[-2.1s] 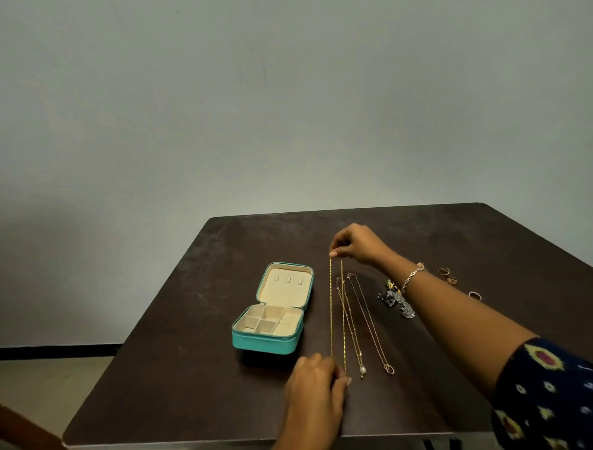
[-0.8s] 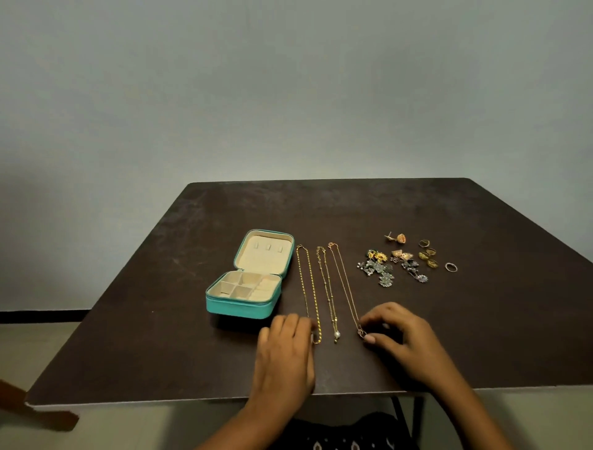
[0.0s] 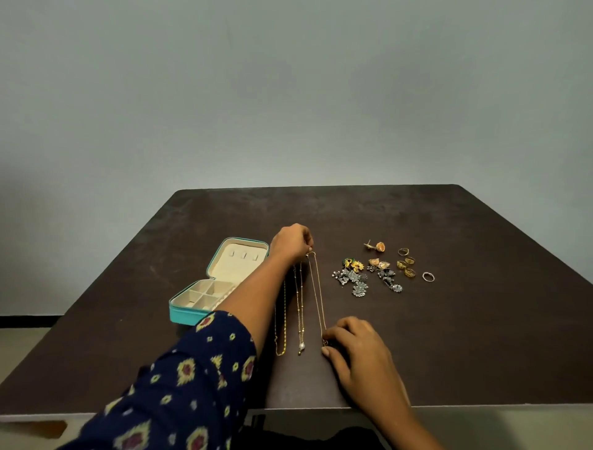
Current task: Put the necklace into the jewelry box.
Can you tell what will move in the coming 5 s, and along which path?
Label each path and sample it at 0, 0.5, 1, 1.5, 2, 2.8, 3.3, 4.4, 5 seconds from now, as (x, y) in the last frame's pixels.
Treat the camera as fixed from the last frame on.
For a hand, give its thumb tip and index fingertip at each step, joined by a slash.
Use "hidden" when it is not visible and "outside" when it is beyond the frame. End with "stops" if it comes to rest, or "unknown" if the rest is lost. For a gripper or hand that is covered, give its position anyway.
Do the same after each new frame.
thin necklace with ring pendant: (317, 297) (317, 294) (321, 288) (314, 277) (359, 285) (358, 293) (360, 284) (375, 291) (343, 277)
left hand: (308, 248)/(312, 248) (305, 246)/(304, 250) (304, 230)/(311, 234) (301, 228)/(308, 227) (337, 243)/(347, 237) (361, 265)/(359, 264) (363, 249)/(367, 251) (355, 281)/(356, 299) (334, 285)/(344, 291)
right hand: (323, 346)/(322, 345) (326, 346)/(326, 348) (329, 342)/(330, 345) (331, 312)/(329, 317) (371, 293)/(354, 272) (361, 300)/(356, 256) (369, 305)/(365, 276) (396, 276)/(388, 275) (347, 250)/(342, 259)

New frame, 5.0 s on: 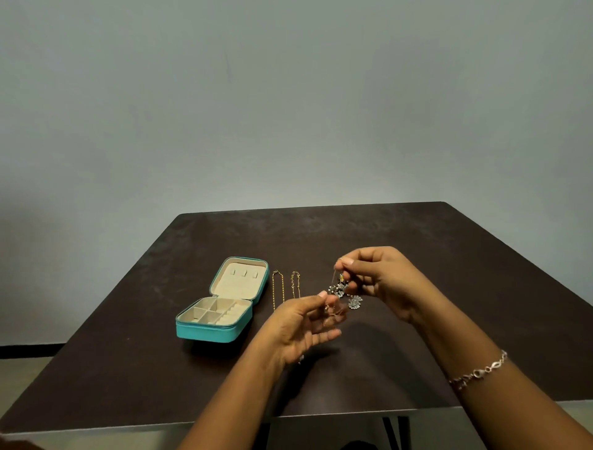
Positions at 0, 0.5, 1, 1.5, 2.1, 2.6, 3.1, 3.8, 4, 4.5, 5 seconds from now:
teal jewelry box: (224, 301) (224, 301) (222, 306) (212, 304) (209, 305) (206, 305) (205, 304) (201, 303) (197, 300) (201, 301) (228, 297)
thin necklace with ring pendant: (336, 286) (311, 294) (279, 270) (235, 266) (221, 280) (227, 284) (228, 286) (225, 282) stops
left hand: (330, 295)/(339, 301) (214, 251)/(213, 252) (216, 279)/(208, 283) (208, 282)/(212, 277) (207, 281)/(213, 280) (207, 281)/(211, 281) (208, 281)/(213, 281) (207, 281)/(213, 275) (205, 280)/(211, 270) (206, 281)/(211, 271) (193, 278)/(199, 271)
right hand: (340, 262)/(335, 271) (301, 256)/(299, 266) (271, 241)/(266, 248) (232, 233)/(220, 241) (211, 251)/(210, 259) (230, 273)/(217, 260) (226, 275)/(217, 261) (222, 250)/(214, 244) (224, 243)/(222, 228) (275, 279)/(268, 273) (306, 371)/(294, 352)

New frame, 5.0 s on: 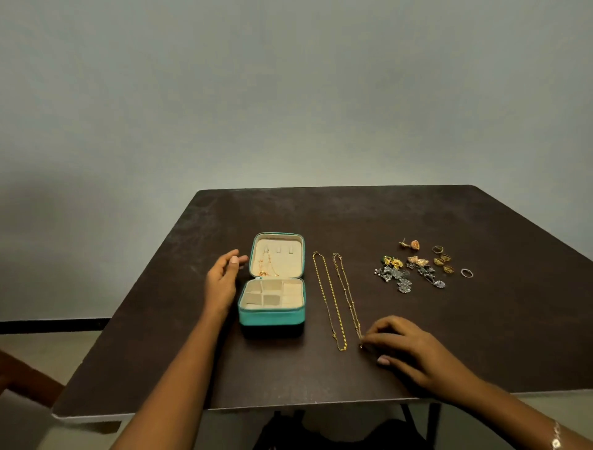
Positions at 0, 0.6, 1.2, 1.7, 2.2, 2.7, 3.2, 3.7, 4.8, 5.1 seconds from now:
gold necklace with pearl pendant: (348, 299) (365, 301) (359, 303) (367, 289) (372, 265) (380, 268) (390, 271) (431, 276) (451, 273) (442, 259)
left hand: (235, 258)/(238, 251) (334, 222)/(339, 215) (337, 263)/(333, 253) (336, 238)/(342, 239) (331, 211)/(349, 210) (341, 204)/(353, 197) (354, 223)/(368, 219) (405, 256)/(417, 256) (444, 244)/(454, 244) (400, 235)/(400, 239)
right hand: (375, 357)/(358, 337) (381, 349)/(373, 353) (384, 359)/(377, 355) (385, 359)/(376, 346) (402, 346)/(384, 313) (401, 336)/(395, 330) (425, 292)/(422, 300) (440, 279)/(423, 261) (434, 287)/(439, 285) (479, 286)/(452, 278)

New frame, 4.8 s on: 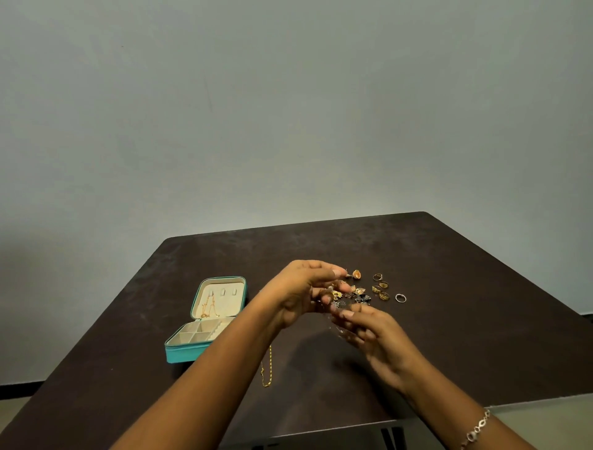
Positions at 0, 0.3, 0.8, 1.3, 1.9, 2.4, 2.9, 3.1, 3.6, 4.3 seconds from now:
gold necklace with pearl pendant: (337, 302) (329, 290) (328, 290) (311, 283) (277, 290) (224, 291) (214, 301) (216, 301) (221, 302) (222, 299)
left hand: (340, 275)/(348, 275) (310, 270)/(308, 273) (316, 306)/(315, 303) (203, 274)/(206, 274) (208, 314)/(186, 295) (202, 319)/(191, 293) stops
right hand: (338, 316)/(337, 313) (355, 312)/(346, 306) (340, 276)/(331, 275) (316, 257)/(309, 262) (268, 264)/(263, 270) (224, 266)/(215, 273) (205, 278)/(202, 286) (208, 274)/(208, 274) (226, 299)/(218, 283) (219, 271)/(213, 261)

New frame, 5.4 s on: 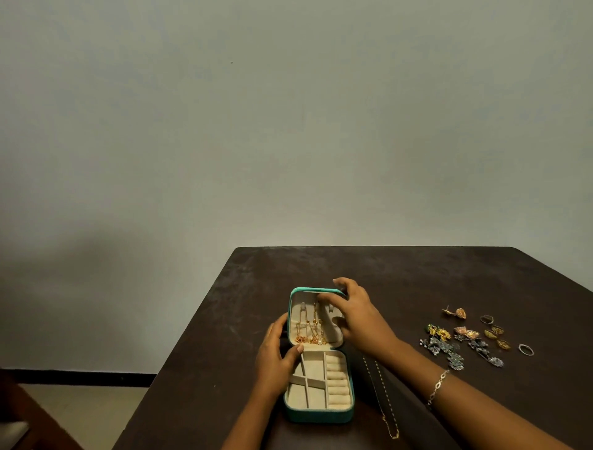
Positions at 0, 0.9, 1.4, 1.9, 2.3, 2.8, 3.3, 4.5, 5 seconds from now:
teal jewelry box: (318, 354) (319, 354) (319, 356) (331, 354) stops
gold twisted chain necklace: (381, 394) (381, 394) (381, 394) (389, 381) (409, 395) (403, 400) (410, 404) (506, 377) (511, 391)
left hand: (299, 345)/(291, 312) (300, 345)/(292, 314) (295, 328)/(285, 312) (286, 314)/(279, 298) (359, 311)/(364, 304) (361, 323)/(361, 318) (375, 324)/(365, 317) (451, 334)/(466, 331) (499, 368)/(490, 340)
right hand: (328, 318)/(315, 287) (341, 316)/(325, 292) (387, 389)/(378, 385) (434, 446)/(408, 437) outside outside outside (511, 383)/(488, 339) (498, 392)/(483, 336)

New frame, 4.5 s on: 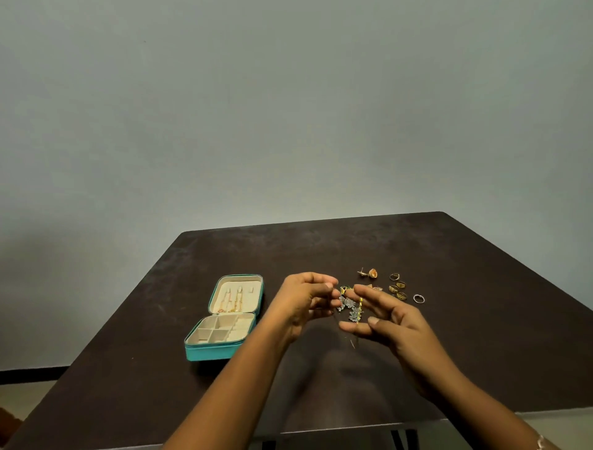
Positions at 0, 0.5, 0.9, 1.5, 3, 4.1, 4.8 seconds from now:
teal jewelry box: (226, 317) (226, 317) (226, 317) (226, 317) (235, 318) stops
gold twisted chain necklace: (353, 315) (352, 325) (348, 316) (339, 300) (290, 289) (221, 290) (233, 290)
left hand: (329, 287)/(338, 283) (360, 311)/(358, 288) (359, 291)/(365, 285) (319, 280)/(320, 282) (219, 301)/(207, 282) (215, 312)/(213, 285) (218, 313)/(215, 287)
right hand: (368, 321)/(350, 287) (354, 330)/(339, 284) (353, 329)/(347, 304) (379, 322)/(361, 310) (304, 265)/(303, 276) (236, 268)/(235, 275) (252, 293)/(247, 278)

